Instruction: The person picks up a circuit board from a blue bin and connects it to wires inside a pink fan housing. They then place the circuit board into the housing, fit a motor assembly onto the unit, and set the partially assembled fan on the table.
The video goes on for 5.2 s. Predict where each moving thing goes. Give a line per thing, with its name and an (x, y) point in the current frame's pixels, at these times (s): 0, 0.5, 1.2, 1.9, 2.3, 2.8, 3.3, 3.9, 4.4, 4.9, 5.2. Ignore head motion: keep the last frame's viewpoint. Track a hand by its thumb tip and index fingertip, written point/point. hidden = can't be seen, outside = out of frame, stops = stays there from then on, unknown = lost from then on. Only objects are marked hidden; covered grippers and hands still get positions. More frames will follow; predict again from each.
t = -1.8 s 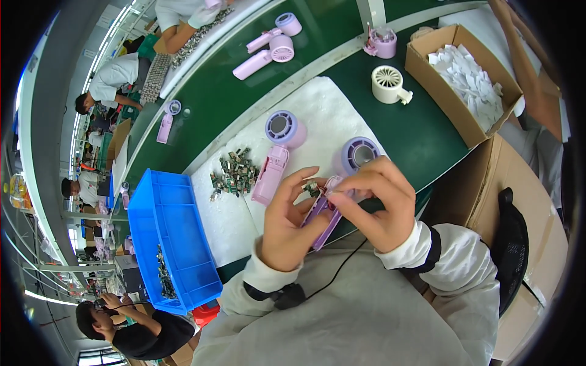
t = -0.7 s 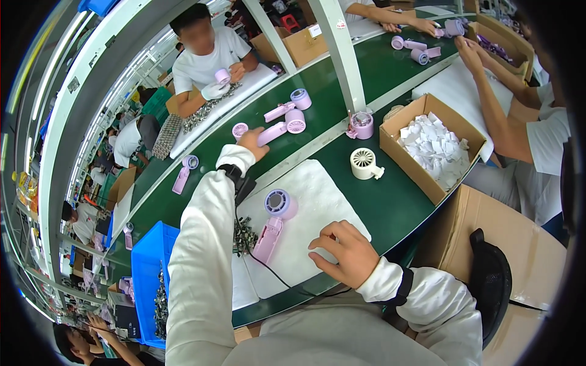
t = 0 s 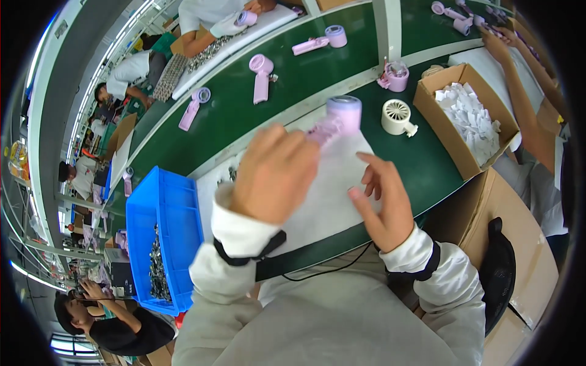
pink fan housing with purple head: (330, 125) (344, 201) (351, 210) (347, 207) (348, 208) (347, 207) (353, 211) (361, 215) stops
small green circuit board: hidden hidden hidden hidden hidden hidden (234, 205) (323, 227) (326, 231) stops
left hand: (310, 168)/(310, 155) (332, 229)/(316, 224) (321, 236)/(316, 233) (241, 202)/(236, 191) (246, 211)/(240, 198) (241, 211)/(231, 194) (238, 213)/(230, 201) (318, 238)/(322, 214) (319, 243)/(324, 219) stops
right hand: (348, 196)/(356, 159) (347, 206)/(339, 177) (343, 228)/(339, 219) (337, 224)/(335, 217) (340, 226)/(337, 218) (340, 223)/(334, 217) (341, 229)/(337, 221) stops

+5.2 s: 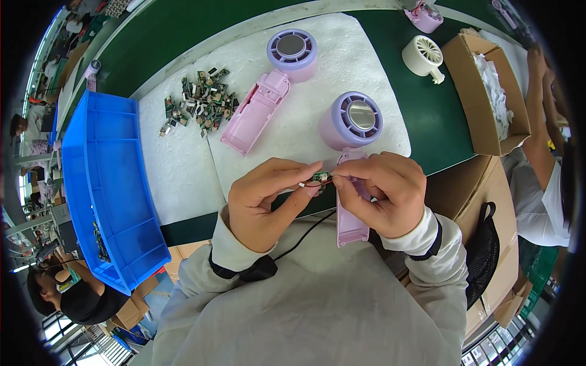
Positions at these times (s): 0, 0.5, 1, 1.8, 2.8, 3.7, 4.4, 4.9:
pink fan housing with purple head: (353, 157) (350, 160) (346, 165) (345, 166) (339, 166) (333, 178) stops
small green circuit board: (320, 178) (322, 177) (320, 186) (318, 183) (318, 176) (312, 194) (314, 194) (317, 191)
left hand: (307, 191)/(318, 164) (307, 193)/(318, 167) (306, 200)/(319, 175) (311, 201)/(318, 171) (311, 192)/(316, 158) (303, 208)/(315, 177) (299, 205)/(316, 183) (303, 205)/(318, 182)
right hand: (341, 180)/(340, 172) (340, 182)/(339, 172) (338, 189)/(336, 175) (334, 189)/(331, 174) (334, 188)/(329, 166) (328, 206)/(327, 192) (329, 206)/(328, 195) (329, 200)/(330, 189)

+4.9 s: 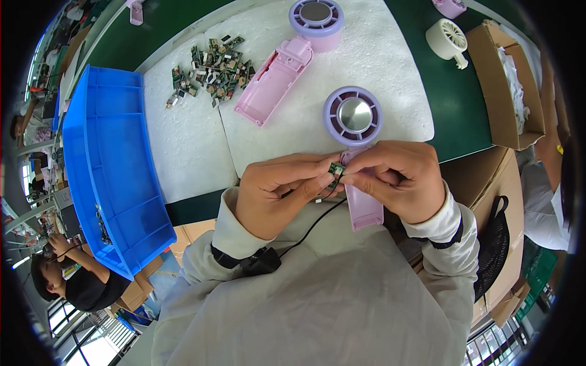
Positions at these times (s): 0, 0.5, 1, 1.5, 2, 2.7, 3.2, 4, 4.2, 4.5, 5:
pink fan housing with purple head: (357, 154) (357, 150) (358, 148) (356, 144) (359, 143) (360, 153) (363, 155) (373, 146) (373, 147) hidden outside
small green circuit board: (336, 170) (333, 163) (330, 155) (336, 158) (339, 163) (343, 169) (344, 174) (361, 157) (342, 164) (248, 34) hidden
left hand: (320, 184)/(337, 160) (321, 178)/(334, 150) (318, 169)/(328, 142) (320, 167)/(332, 143) (321, 172)/(331, 148) (320, 178)/(336, 161) (325, 184)/(339, 164) (346, 179)/(357, 137) (361, 193)/(358, 122) (266, 83)/(283, 17) outside
right hand: (349, 180)/(350, 168) (347, 181)/(348, 162) (360, 179)/(356, 169) (359, 165)/(357, 153) (362, 167)/(358, 157) (363, 172)/(363, 167) (363, 176)/(361, 172) (367, 166)/(368, 154) (360, 176)/(361, 159) (376, 156)/(377, 143) (349, 165)/(350, 159)

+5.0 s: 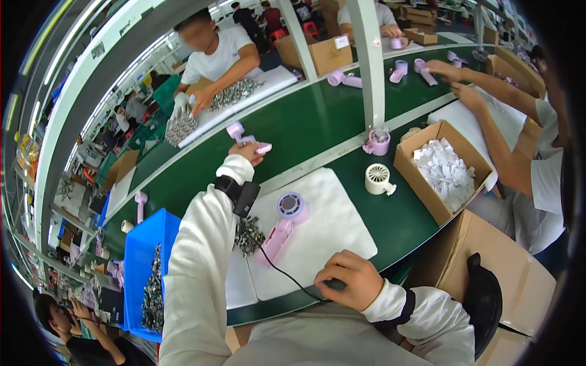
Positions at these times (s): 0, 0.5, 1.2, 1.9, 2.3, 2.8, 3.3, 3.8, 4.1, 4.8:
pink fan housing with purple head: (256, 146) (266, 138) stops
pink fan housing with purple head: (237, 134) (237, 134) (231, 142) (285, 219) (322, 244) (321, 247) (329, 266) (332, 271) (330, 270) (335, 269)
left hand: (256, 138)/(250, 139) (247, 137)/(229, 130) (225, 137)/(234, 148) (274, 256)/(285, 264) (314, 293)/(311, 284) (322, 267)/(312, 264) (323, 281)/(314, 280) (321, 286)/(310, 285) (320, 290)/(311, 282) (231, 260)/(227, 253)
right hand: (322, 283)/(319, 278) (326, 282)/(327, 276) (330, 279)/(328, 276) (343, 262)/(351, 225) (334, 265)/(327, 242) (336, 267)/(324, 250) (334, 278)/(328, 267) (333, 280)/(332, 275) (333, 282)/(332, 275) (342, 276)/(339, 273)

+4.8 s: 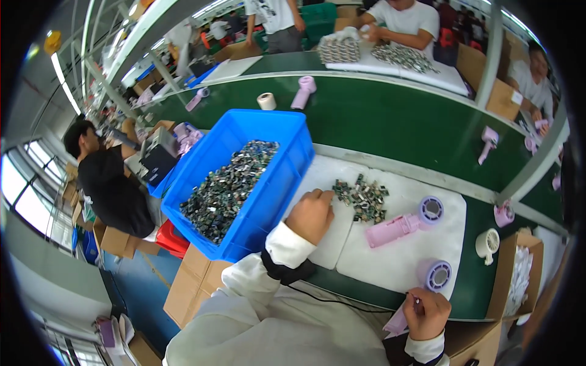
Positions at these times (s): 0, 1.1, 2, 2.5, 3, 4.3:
pink fan housing with purple head: (418, 293) (406, 298) (424, 299) (422, 298) (422, 296) (402, 296)
small green circuit board: hidden (397, 287) (410, 295) (407, 298) (411, 292) (396, 294)
left hand: (330, 210)/(333, 200) (391, 294)/(404, 283) (399, 298)/(411, 289) (397, 303)/(407, 298) (400, 298)/(411, 289) (382, 300)/(398, 288)

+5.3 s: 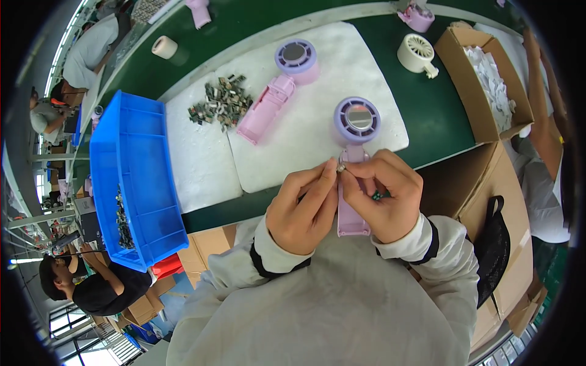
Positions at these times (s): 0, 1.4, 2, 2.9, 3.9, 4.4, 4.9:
pink fan housing with purple head: (354, 159) outside stops
pink fan housing with purple head: (96, 116) (96, 116) (96, 116) (96, 116) (96, 116) (125, 96) (157, 20)
white tape roll: (165, 47) (202, 38) (219, 43) (167, 87) (135, 45) (135, 45) hidden
left hand: (326, 186)/(334, 161) (199, 40)/(194, 31) (201, 50)/(206, 36) (156, 85)/(153, 85) (122, 97)/(118, 100) (122, 106)/(124, 110) (135, 36)/(138, 44)
right hand: (348, 179)/(351, 173) (359, 147)/(356, 135) (369, 149)/(373, 152) (375, 152)/(378, 152) (372, 156)/(377, 157) (374, 165)/(379, 166) (356, 149)/(361, 149)

